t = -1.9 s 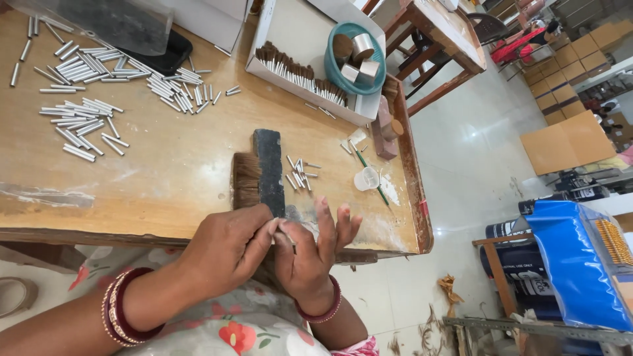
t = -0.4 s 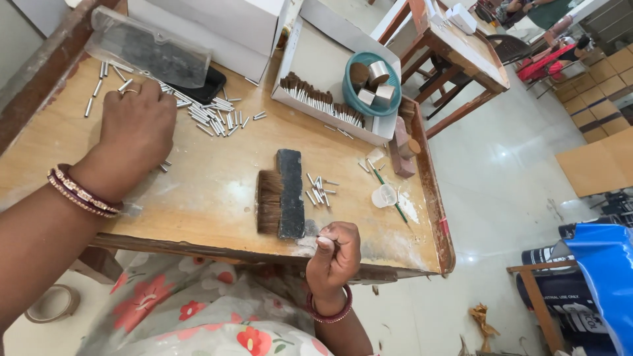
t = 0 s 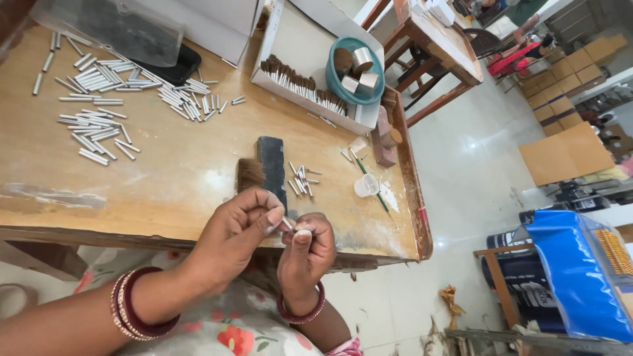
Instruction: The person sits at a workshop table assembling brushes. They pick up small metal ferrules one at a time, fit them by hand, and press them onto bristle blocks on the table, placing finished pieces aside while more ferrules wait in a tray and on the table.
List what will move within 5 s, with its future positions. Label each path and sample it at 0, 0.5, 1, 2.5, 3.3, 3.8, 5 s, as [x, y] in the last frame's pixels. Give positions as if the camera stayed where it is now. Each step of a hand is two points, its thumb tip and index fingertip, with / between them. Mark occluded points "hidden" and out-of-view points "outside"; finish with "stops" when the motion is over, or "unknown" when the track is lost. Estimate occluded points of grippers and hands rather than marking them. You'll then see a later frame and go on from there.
small silver metal ferrule: [287, 222] [285, 232] [286, 238] hidden hidden hidden hidden
left hand: [279, 217]/[284, 216] [270, 221]/[276, 226] [271, 233]/[276, 234] [251, 220]/[240, 157] [221, 204]/[207, 163] [240, 224]/[237, 213] [265, 238]/[257, 241]
right hand: [304, 234]/[301, 230] [293, 239]/[302, 235] [294, 243]/[303, 240] [298, 205]/[310, 188] [245, 222]/[247, 220] [250, 218]/[252, 209] [269, 254]/[277, 229]

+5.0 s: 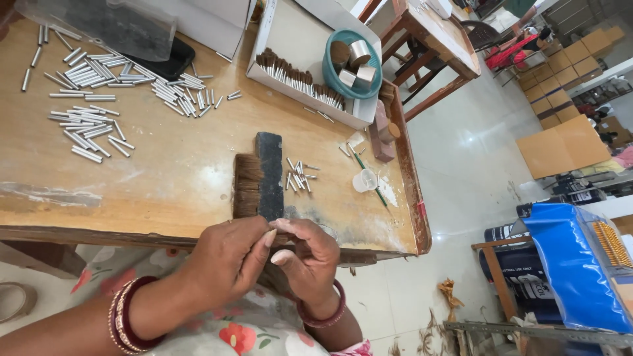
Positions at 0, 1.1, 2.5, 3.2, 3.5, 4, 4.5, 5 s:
small silver metal ferrule: hidden [236, 170] [293, 244] [282, 248] [280, 246] hidden hidden hidden
left hand: [269, 237]/[261, 240] [234, 179]/[246, 165] [277, 242]/[282, 237] [265, 247]/[269, 241] [261, 246]/[267, 237] [247, 185]/[240, 147] [278, 223]/[253, 160] [225, 211]/[217, 174]
right hand: [273, 254]/[281, 228] [303, 232]/[304, 230] [291, 250]/[308, 239] [284, 253]/[297, 247] [283, 253]/[295, 252] [311, 205]/[319, 200] [275, 222]/[281, 213] [246, 219]/[249, 217]

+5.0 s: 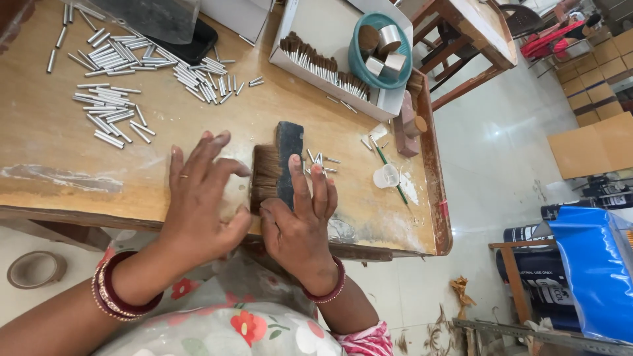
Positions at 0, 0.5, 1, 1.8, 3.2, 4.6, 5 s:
small silver metal ferrule: hidden hidden hidden hidden [315, 226] [304, 235] hidden
left hand: [243, 200]/[237, 162] [260, 215]/[257, 205] [292, 225]/[280, 229] [198, 88]/[205, 84] [304, 222]/[308, 219] [293, 234]/[296, 231] [267, 224]/[274, 156]
right hand: [264, 209]/[267, 207] [273, 209]/[277, 203] [301, 230]/[309, 221] [346, 227]/[345, 223] [317, 229]/[330, 228] [308, 231]/[315, 233] [293, 218]/[302, 203]

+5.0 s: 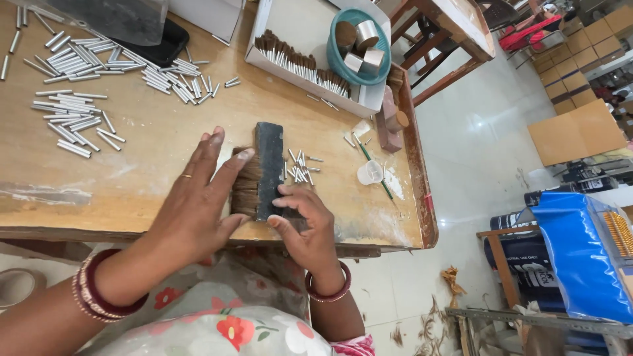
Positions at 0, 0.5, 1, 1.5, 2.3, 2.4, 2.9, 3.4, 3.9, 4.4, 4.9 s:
small silver metal ferrule: hidden hidden hidden hidden hidden hidden hidden hidden [297, 221] [296, 234] [296, 238]
left hand: [247, 223]/[248, 155] [236, 193]/[234, 146] [225, 188]/[199, 140] [243, 214]/[240, 200] [276, 227]/[268, 230] [277, 227]/[267, 233] [127, 92]/[129, 90] [148, 88]/[152, 80] [287, 215]/[289, 218] [283, 228]/[288, 229] [283, 235]/[288, 233]
right hand: [273, 216]/[281, 200] [309, 194]/[293, 152] [249, 203]/[250, 197] [253, 208]/[255, 197] [274, 239]/[281, 218] [271, 238]/[280, 225] [316, 230]/[316, 226] [310, 227]/[312, 224] [316, 233]/[310, 228] [309, 239]/[318, 238] [301, 241]/[310, 240]

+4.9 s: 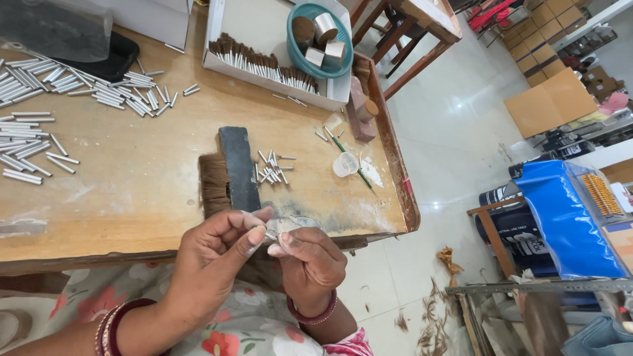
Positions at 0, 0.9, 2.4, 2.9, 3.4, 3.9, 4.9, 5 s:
small silver metal ferrule: [271, 236] [266, 238] [271, 197] hidden hidden hidden hidden hidden
left hand: [257, 235]/[263, 232] [254, 240]/[259, 243] [232, 224]/[219, 188] [233, 220]/[209, 161] [196, 217]/[186, 184] [215, 225]/[211, 214] [176, 166]/[167, 165] [91, 111]/[92, 106]
right hand: [276, 240]/[284, 237] [267, 242]/[276, 240] [275, 216]/[283, 210] [248, 224]/[257, 216] [216, 218]/[220, 216] [246, 213]/[248, 206] [269, 230]/[271, 224] [281, 225]/[283, 220]

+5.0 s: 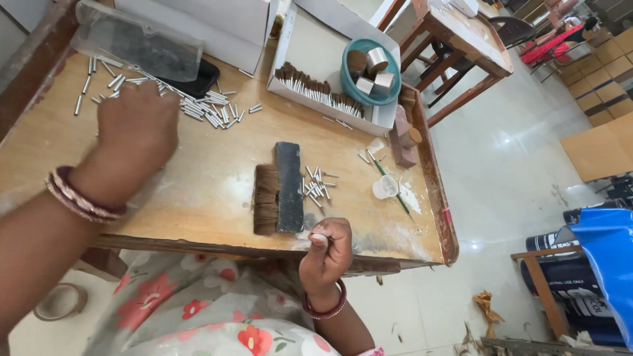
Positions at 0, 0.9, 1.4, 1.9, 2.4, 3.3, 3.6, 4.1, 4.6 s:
small silver metal ferrule: hidden [302, 225] [303, 237] [301, 241] [302, 248] [299, 250] [315, 205] hidden hidden
left hand: [168, 118]/[169, 114] [292, 218]/[296, 219] [288, 229]/[292, 229] [286, 239]/[291, 238] [291, 246]/[297, 246] [285, 249]/[291, 245] [261, 211]/[259, 180] [277, 227]/[262, 162] [244, 203]/[253, 165]
right hand: [318, 236]/[320, 232] [320, 239]/[316, 236] [313, 248]/[321, 240] [309, 250]/[322, 247] [302, 252]/[311, 248] [299, 252]/[309, 254] [323, 210]/[327, 208] [285, 226]/[290, 212] [277, 232]/[285, 216]

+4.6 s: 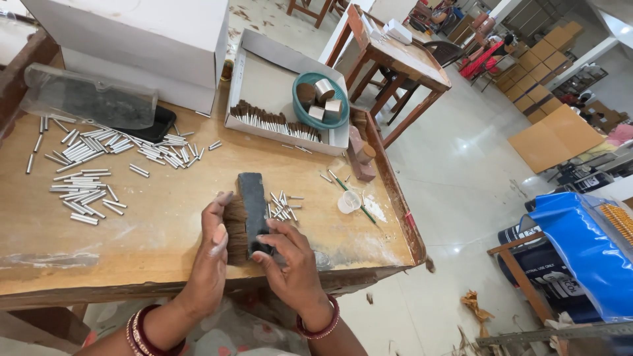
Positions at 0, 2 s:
left hand: [220, 231]/[226, 195] [181, 214]/[176, 208]
right hand: [256, 256]/[262, 239] [384, 214]/[387, 212]

